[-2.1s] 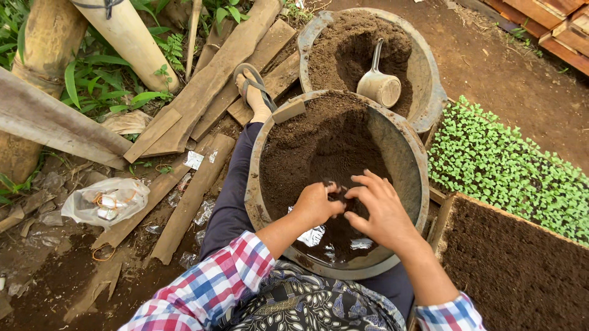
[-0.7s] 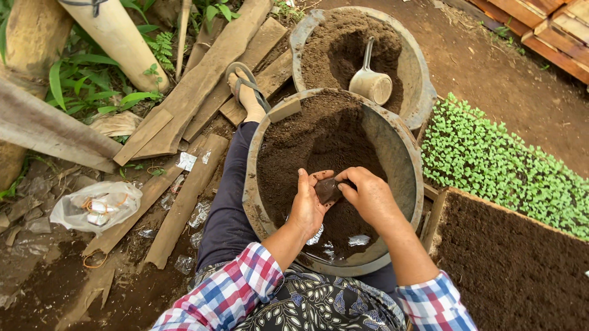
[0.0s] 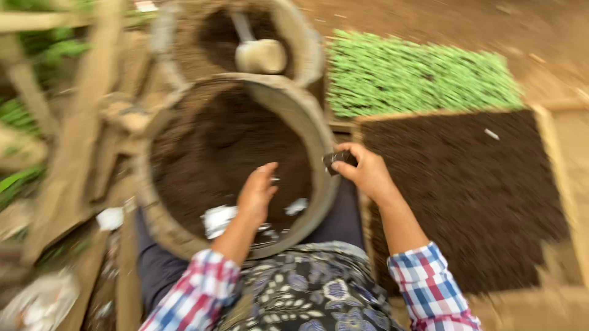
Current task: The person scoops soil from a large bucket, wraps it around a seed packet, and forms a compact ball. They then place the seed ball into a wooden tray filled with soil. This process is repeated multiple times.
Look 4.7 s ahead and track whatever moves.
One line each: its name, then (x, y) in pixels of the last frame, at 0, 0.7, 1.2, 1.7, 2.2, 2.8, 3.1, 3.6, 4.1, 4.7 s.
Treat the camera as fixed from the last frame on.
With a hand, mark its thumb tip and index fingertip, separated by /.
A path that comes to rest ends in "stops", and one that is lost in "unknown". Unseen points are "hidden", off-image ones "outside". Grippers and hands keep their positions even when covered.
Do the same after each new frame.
small clear plastic seedling bag: (338, 161) (550, 271) hidden hidden hidden hidden hidden hidden hidden hidden
small clear plastic seedling bag: hidden hidden (281, 182) (262, 204) (227, 194) (182, 171) (178, 183) (219, 187) (209, 182) (172, 192)
left hand: (262, 168)/(272, 163) (260, 185)/(257, 170) (283, 185)/(282, 177) (255, 198)/(260, 192) (228, 206)/(206, 176) (173, 177)/(172, 175) (169, 186)/(174, 178) (229, 191)/(220, 200) (209, 180)/(204, 166) (136, 191)/(166, 179)
right hand: (337, 168)/(337, 149) (543, 273)/(550, 262) (530, 242)/(544, 227) (296, 193)/(292, 170) (240, 196)/(245, 195) (235, 146)/(237, 136) (211, 147)/(209, 158) (218, 135)/(210, 146) (225, 185)/(224, 181) (208, 186)/(208, 170)

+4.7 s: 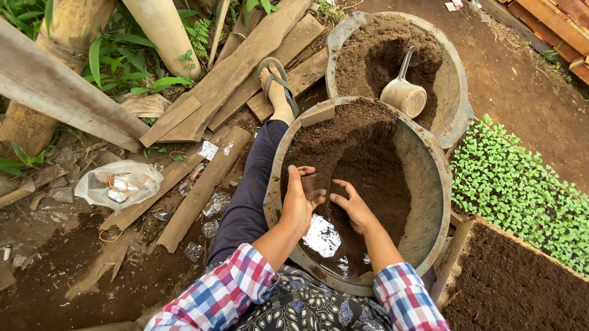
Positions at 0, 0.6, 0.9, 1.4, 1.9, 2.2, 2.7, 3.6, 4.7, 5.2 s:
small clear plastic seedling bag: (314, 187) (337, 196) (356, 204) (533, 326) outside outside hidden hidden hidden hidden
small clear plastic seedling bag: hidden hidden hidden hidden (309, 209) (307, 202) (318, 210) (324, 217) (326, 201) (323, 192)
left hand: (292, 168)/(314, 172) (304, 173)/(339, 179) (321, 180)/(360, 182) (354, 235)/(361, 220) (303, 212)/(303, 201) (301, 200)/(298, 200) (311, 209)/(310, 205) (327, 209)/(319, 211) (322, 203)/(319, 204) (315, 188)/(314, 186)
right hand: (330, 196)/(334, 180) (355, 193)/(352, 184) (362, 213)/(369, 190) outside/(541, 320) outside outside outside (331, 210)/(328, 212) (334, 205)/(338, 206) (370, 203)/(374, 199)

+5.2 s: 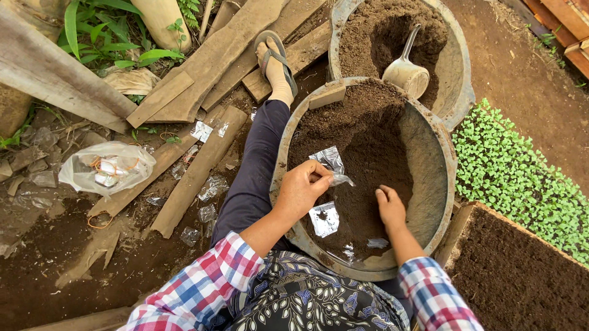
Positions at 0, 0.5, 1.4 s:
small clear plastic seedling bag: (339, 180) (345, 194) (354, 187)
left hand: (331, 176)/(329, 174) (342, 196)/(348, 186) (359, 182)/(363, 171)
right hand: (376, 189)/(379, 184) (384, 163)/(363, 161) (362, 195)/(365, 188)

